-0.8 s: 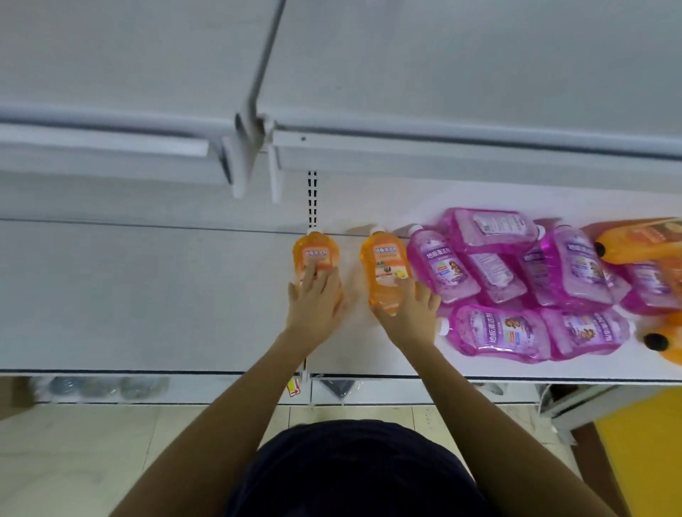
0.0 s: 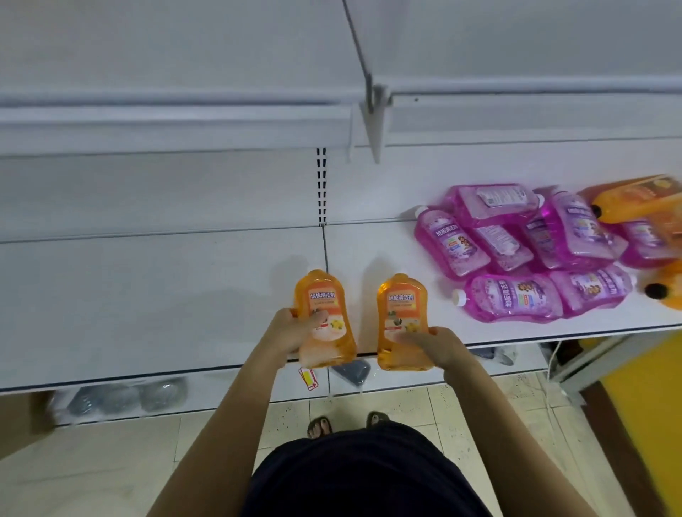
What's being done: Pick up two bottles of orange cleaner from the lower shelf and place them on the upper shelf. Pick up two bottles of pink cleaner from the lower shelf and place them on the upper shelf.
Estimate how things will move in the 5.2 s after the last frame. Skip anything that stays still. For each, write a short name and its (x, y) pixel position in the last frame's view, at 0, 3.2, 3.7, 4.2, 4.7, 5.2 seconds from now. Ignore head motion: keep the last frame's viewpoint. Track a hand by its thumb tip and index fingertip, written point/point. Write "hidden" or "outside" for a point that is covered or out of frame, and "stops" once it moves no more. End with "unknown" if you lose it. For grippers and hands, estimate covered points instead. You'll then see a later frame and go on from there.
orange floor cleaner bottle: (403, 322) outside outside stops

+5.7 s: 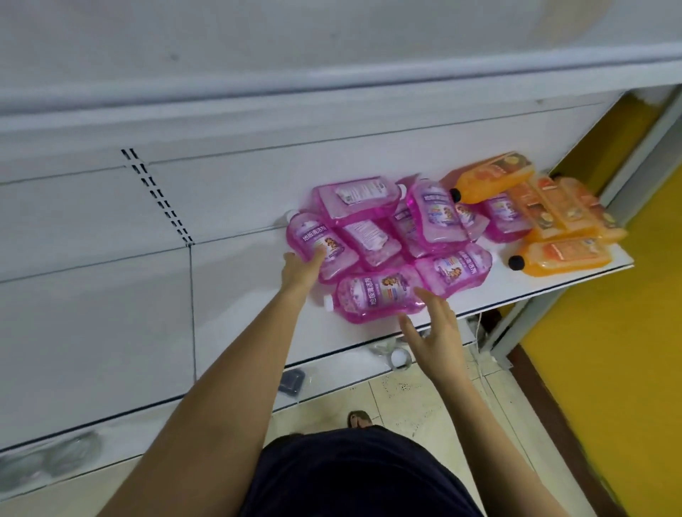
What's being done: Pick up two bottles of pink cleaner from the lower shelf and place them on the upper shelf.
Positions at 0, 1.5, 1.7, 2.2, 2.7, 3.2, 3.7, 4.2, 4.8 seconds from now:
pink floor cleaner bottle: (322, 245) (261, 350) (256, 375) (259, 426) hidden hidden outside outside outside
pink floor cleaner bottle: (378, 294) (377, 343) (375, 383) (444, 415) hidden hidden outside outside outside
left hand: (325, 247)/(297, 256) (255, 347)/(249, 355) (248, 377)/(242, 371) (254, 480)/(233, 432) unknown
right hand: (401, 316)/(413, 291) (368, 369)/(385, 349) (364, 420)/(378, 390) (437, 474)/(439, 407) outside unknown

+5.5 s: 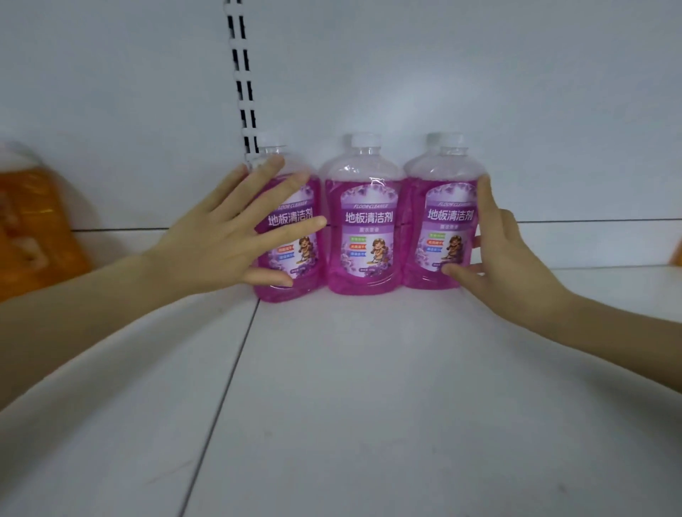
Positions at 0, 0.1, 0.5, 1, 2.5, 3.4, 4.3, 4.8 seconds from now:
pink floor cleaner bottle: (443, 219) (444, 219) (451, 219) (448, 216) (462, 193) stops
pink floor cleaner bottle: (575, 490) (575, 490) (575, 490) (575, 490) (575, 490) (575, 490) (581, 498) outside
left hand: (296, 269)/(318, 200) (287, 269)/(314, 207) (279, 263)/(304, 214) (331, 279)/(366, 242) outside outside (593, 508)/(574, 511) outside
right hand: (441, 264)/(485, 173) (441, 267)/(481, 174) (445, 268)/(486, 175) (444, 267)/(477, 182) outside outside outside outside

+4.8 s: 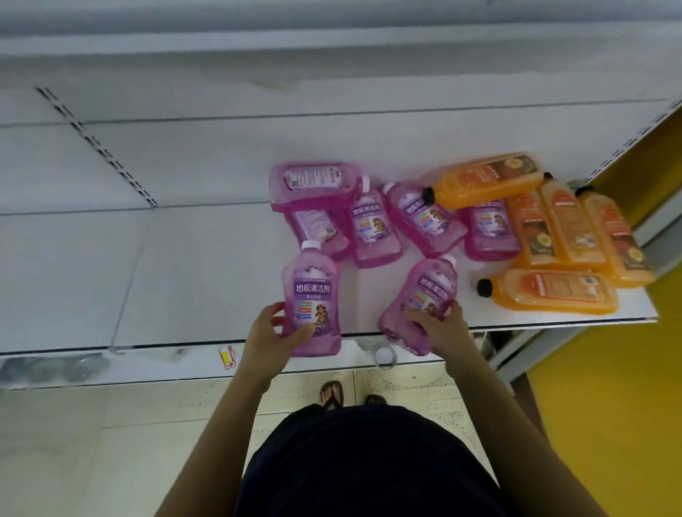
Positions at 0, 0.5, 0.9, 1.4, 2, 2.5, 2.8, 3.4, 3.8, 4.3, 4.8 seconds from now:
pink floor cleaner bottle: (312, 302) (308, 318) (277, 355) outside hidden hidden hidden hidden hidden hidden hidden
pink floor cleaner bottle: (420, 304) (428, 322) (442, 356) (208, 449) hidden hidden hidden outside outside outside outside
left hand: (314, 323)/(295, 304) (303, 305)/(308, 319) (268, 354)/(265, 345) outside unknown
right hand: (402, 309)/(432, 302) (411, 329)/(420, 331) (430, 377)/(429, 353) (256, 452)/(296, 353) unknown

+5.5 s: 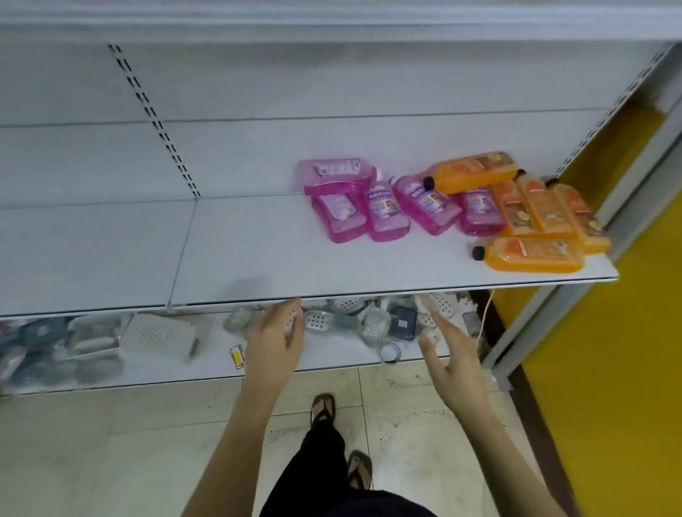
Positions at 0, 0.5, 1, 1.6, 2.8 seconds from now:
pink floor cleaner bottle: (339, 214) (339, 214) (341, 215) (303, 236) (299, 279)
pink floor cleaner bottle: (385, 210) (385, 210) (384, 206) (392, 229) (418, 271)
left hand: (298, 316)/(298, 301) (334, 259)/(318, 243) (339, 215)/(315, 226) (311, 272)/(309, 253) (296, 295)/(290, 285)
right hand: (419, 338)/(429, 311) (417, 279)/(430, 259) (380, 230)/(388, 201) (384, 258)/(396, 235) (417, 293)/(418, 273)

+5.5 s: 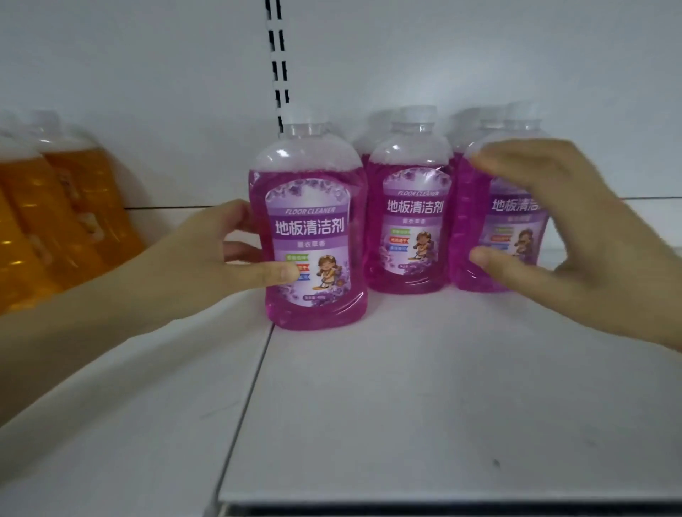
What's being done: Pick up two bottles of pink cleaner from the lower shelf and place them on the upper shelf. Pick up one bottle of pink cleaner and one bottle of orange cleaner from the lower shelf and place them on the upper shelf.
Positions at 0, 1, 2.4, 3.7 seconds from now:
pink floor cleaner bottle: (309, 226) (352, 311) hidden hidden
pink floor cleaner bottle: (482, 454) (482, 454) (487, 459) outside
pink floor cleaner bottle: (621, 476) (621, 476) (625, 480) outside
left hand: (301, 272)/(297, 215) (524, 424)/(516, 304) (487, 485)/(480, 436) outside
right hand: (473, 247)/(465, 154) outside/(637, 390) outside/(659, 496) outside

